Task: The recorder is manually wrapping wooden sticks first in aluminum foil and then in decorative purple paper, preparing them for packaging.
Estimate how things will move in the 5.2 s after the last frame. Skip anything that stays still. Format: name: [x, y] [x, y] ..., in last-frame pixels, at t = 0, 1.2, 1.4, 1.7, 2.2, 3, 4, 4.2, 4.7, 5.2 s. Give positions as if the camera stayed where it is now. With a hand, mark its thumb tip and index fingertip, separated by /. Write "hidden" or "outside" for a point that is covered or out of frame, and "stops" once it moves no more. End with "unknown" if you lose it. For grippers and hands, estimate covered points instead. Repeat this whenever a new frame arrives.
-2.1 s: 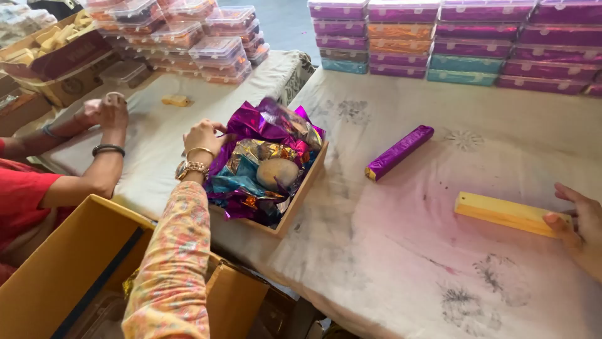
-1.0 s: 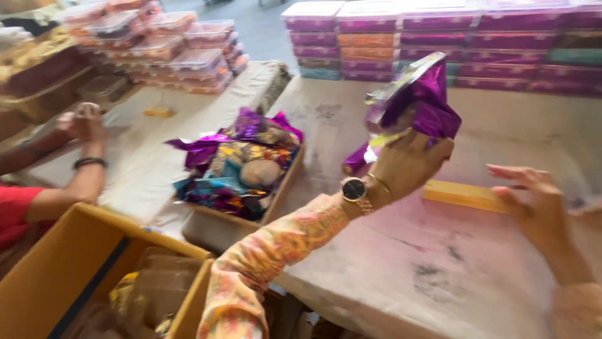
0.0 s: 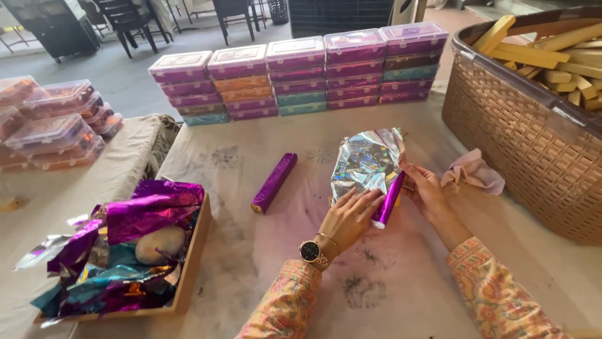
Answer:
purple and silver foil sheet: [369, 169] [348, 181] [354, 190] [351, 182] [350, 186] [346, 187] [347, 184] stops
wooden stick: [399, 196] [406, 173] [400, 150] [367, 189] [367, 202] [365, 210] [362, 209] [364, 208] [361, 207] [360, 205]
left hand: [373, 221]/[382, 196] [361, 216]/[357, 211] [384, 235]/[365, 211] [374, 227]/[364, 206] [331, 203]/[316, 189] [326, 204]/[309, 188] [326, 202]/[311, 183] [328, 210]/[310, 189] [333, 200]/[314, 196] [321, 220]/[319, 218]
right hand: [408, 163]/[398, 167] [406, 187]/[423, 174] [405, 171]/[424, 158] [379, 205]/[388, 185] [381, 213]/[387, 191] [381, 221]/[381, 199] [378, 218]/[379, 197] [380, 217]/[381, 194] [375, 216]/[379, 193] [375, 214]/[375, 191]

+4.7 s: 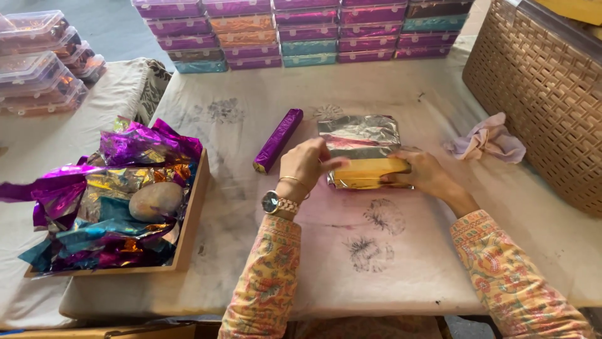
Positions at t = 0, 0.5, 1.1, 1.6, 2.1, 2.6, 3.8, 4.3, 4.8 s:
purple and silver foil sheet: [360, 144] [360, 142] [361, 141] [361, 142] [361, 142] [362, 143] [364, 157] stops
left hand: [342, 163]/[321, 157] [326, 183]/[324, 180] [346, 178]/[343, 155] [343, 176]/[336, 159] [348, 171]/[338, 158] [347, 174]/[343, 157] [346, 169]/[339, 163] [334, 167]/[331, 155] [345, 171]/[335, 152]
right hand: [384, 181]/[390, 157] [384, 180]/[386, 156] [384, 178]/[381, 150] [388, 175]/[381, 157] [386, 165]/[384, 154] [384, 176]/[381, 154] [387, 162]/[394, 163] stops

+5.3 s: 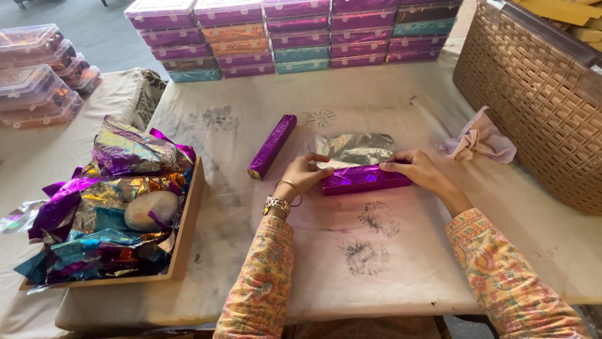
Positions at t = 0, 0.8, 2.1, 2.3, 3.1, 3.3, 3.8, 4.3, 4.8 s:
left hand: [332, 169]/[326, 161] [356, 188]/[347, 172] [350, 184]/[345, 167] [345, 192]/[344, 166] [346, 192]/[340, 162] [334, 166]/[324, 158] [330, 166]/[319, 152] [342, 168]/[331, 159] [342, 177]/[331, 156]
right hand: [384, 166]/[384, 169] [383, 155]/[388, 148] [381, 177]/[377, 163] [380, 176]/[375, 164] [381, 191]/[383, 168] [382, 192]/[384, 169] [383, 192]/[384, 169] [383, 191]/[384, 170] [382, 181]/[390, 140]

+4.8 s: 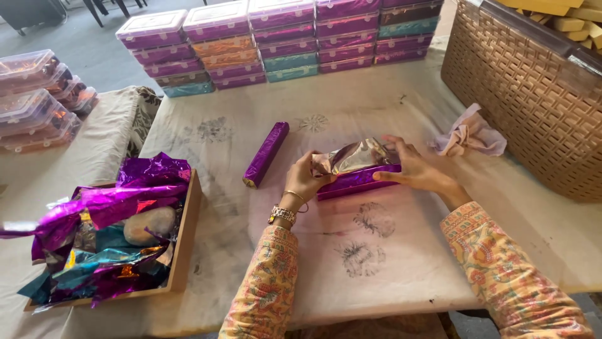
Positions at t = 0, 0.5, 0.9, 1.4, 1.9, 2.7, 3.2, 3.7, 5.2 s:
purple and silver foil sheet: [358, 170] [359, 179] [359, 178] [359, 179] [356, 178] [356, 178] [363, 173] [339, 156] [282, 147]
left hand: [335, 178]/[323, 158] [333, 176]/[328, 163] [334, 175]/[330, 172] [339, 178]/[333, 175] [335, 171]/[333, 171] [339, 174]/[337, 174] [342, 191]/[337, 175] [325, 176]/[316, 166] [271, 164]/[258, 164]
right hand: [375, 179]/[381, 139] [384, 172]/[377, 148] [380, 185]/[376, 159] [379, 175]/[373, 161] [373, 170]/[374, 162] [371, 170]/[371, 164] [380, 155]/[387, 149] [391, 148]/[402, 147] [384, 164]/[386, 160]

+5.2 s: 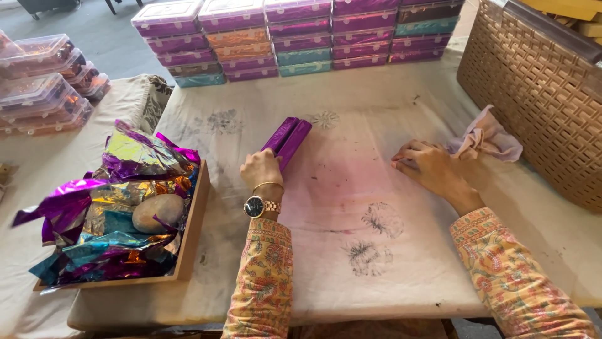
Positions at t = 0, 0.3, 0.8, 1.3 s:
left hand: [281, 160]/[269, 160] [278, 160]/[268, 160] [292, 165]/[254, 132] [286, 162]/[254, 142]

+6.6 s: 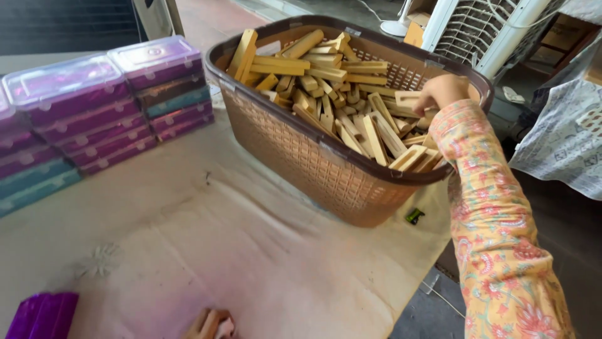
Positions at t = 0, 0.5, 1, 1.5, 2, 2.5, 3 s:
pale pink cloth: hidden outside outside outside [195, 287] [195, 320] [197, 317]
wooden stick: [414, 104] [263, 55] [186, 312] [174, 335] [159, 323] outside [173, 336]
slotted wooden stick: [410, 96] [238, 88] outside outside stops
right hand: [418, 111]/[437, 106] [289, 80]/[297, 47] [204, 307]/[174, 286] [155, 319]/[144, 289] [196, 271]/[194, 263] [182, 329]/[169, 321] [184, 328]/[174, 320]

